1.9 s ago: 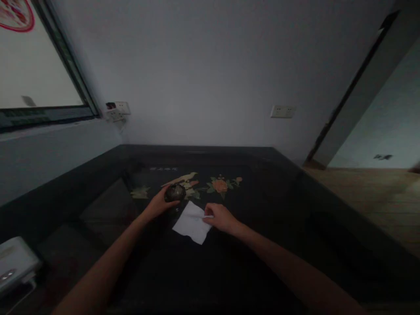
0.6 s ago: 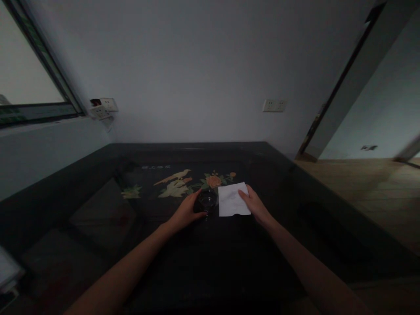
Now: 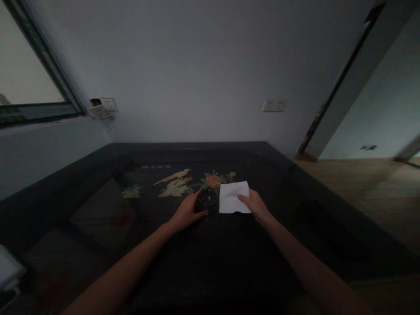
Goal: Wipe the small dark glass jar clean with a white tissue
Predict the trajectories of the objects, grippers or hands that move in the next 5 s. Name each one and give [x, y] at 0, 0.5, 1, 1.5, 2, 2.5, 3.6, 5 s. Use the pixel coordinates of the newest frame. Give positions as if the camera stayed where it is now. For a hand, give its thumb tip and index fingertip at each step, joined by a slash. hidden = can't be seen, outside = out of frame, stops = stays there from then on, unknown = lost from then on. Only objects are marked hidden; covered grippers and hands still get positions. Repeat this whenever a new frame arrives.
small dark glass jar: [207, 200] [208, 199] [209, 202] [206, 186] [201, 192] [202, 197] [205, 194] [206, 198]
white tissue: [234, 198] [228, 198] [222, 202] [222, 182] [227, 185] [222, 187] [207, 202] [207, 207]
left hand: [206, 213]/[203, 190] [207, 213]/[203, 192] [208, 214]/[206, 194] [211, 196]/[198, 175] [191, 189]/[194, 181] [193, 193]/[201, 189] [196, 195]/[202, 192] [200, 196]/[208, 195]
right hand: [236, 195]/[235, 192] [231, 193]/[227, 192] [223, 198]/[219, 197] [225, 183]/[219, 179] [233, 185]/[230, 176] [232, 197]/[224, 181] [204, 217]/[198, 204] [208, 217]/[201, 211]

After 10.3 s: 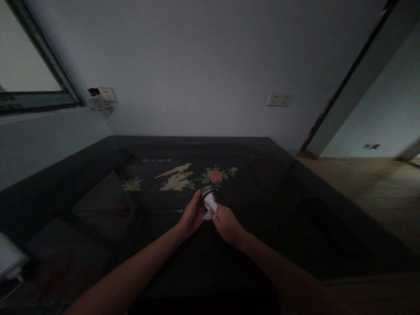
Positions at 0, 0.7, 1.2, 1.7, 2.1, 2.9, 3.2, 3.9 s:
small dark glass jar: [211, 193] [209, 193] [209, 192] [206, 193] [199, 190] [201, 191] stops
white tissue: [210, 206] [212, 202] [209, 205] [208, 202] [200, 193] [203, 193] [200, 193] [202, 196]
left hand: [201, 192]/[209, 191] [201, 192]/[208, 191] [201, 191]/[210, 191] [201, 191]/[209, 192] [193, 186]/[201, 185] [195, 187]/[204, 188] stops
right hand: [212, 212]/[205, 209] [212, 214]/[204, 204] [210, 211]/[202, 202] [209, 210]/[206, 208] [205, 198]/[195, 196] [200, 206]/[199, 205] [203, 206]/[196, 201] [205, 202]/[203, 203]

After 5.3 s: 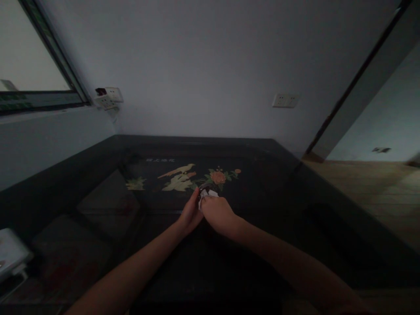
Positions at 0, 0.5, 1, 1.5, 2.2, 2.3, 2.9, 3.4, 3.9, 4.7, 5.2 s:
right hand: [206, 208]/[203, 207] [206, 203]/[200, 204] [208, 208]/[206, 210] [209, 202]/[199, 200] [208, 208]/[207, 211] [208, 208]/[207, 212] [205, 204]/[199, 201] [206, 208]/[206, 211] [207, 200]/[201, 200] [207, 208]/[206, 211] [208, 200]/[197, 200]

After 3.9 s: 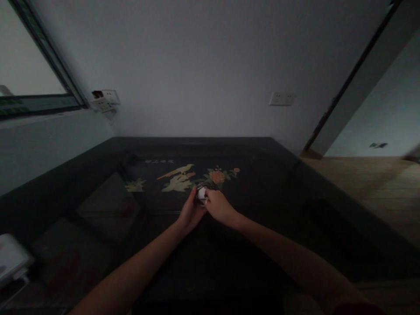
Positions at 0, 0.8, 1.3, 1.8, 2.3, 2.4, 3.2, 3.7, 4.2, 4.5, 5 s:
small dark glass jar: [203, 193] [207, 191] [202, 194] [204, 192] [207, 191] [206, 191] [205, 192] [205, 191] [202, 191] [207, 194] [210, 187]
white tissue: [202, 194] [206, 199] [202, 196] [202, 198] [205, 197] [204, 197] [204, 198] [203, 196] [202, 193] [205, 198] [209, 188]
right hand: [207, 199]/[200, 199] [206, 207]/[206, 210] [207, 199]/[196, 199] [205, 206]/[201, 207] [206, 206]/[203, 208] [208, 203]/[203, 205] [206, 208]/[204, 210] [207, 204]/[202, 207] [207, 198]/[196, 196] [209, 205]/[205, 208] [215, 192]/[208, 195]

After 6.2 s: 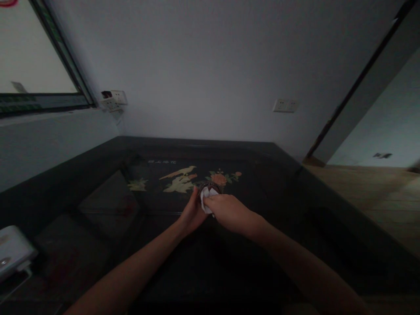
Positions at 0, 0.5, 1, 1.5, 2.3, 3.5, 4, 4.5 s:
left hand: [199, 186]/[213, 189] [202, 189]/[212, 189] [195, 184]/[202, 181] [199, 186]/[206, 187] [198, 187]/[209, 189] [198, 188]/[206, 188] [202, 188]/[210, 190] [198, 188]/[206, 188]
right hand: [212, 207]/[205, 208] [215, 207]/[208, 208] [207, 199]/[193, 195] [207, 206]/[205, 207] [209, 209]/[201, 207] [208, 204]/[198, 205] [208, 207]/[206, 209] [208, 200]/[197, 199]

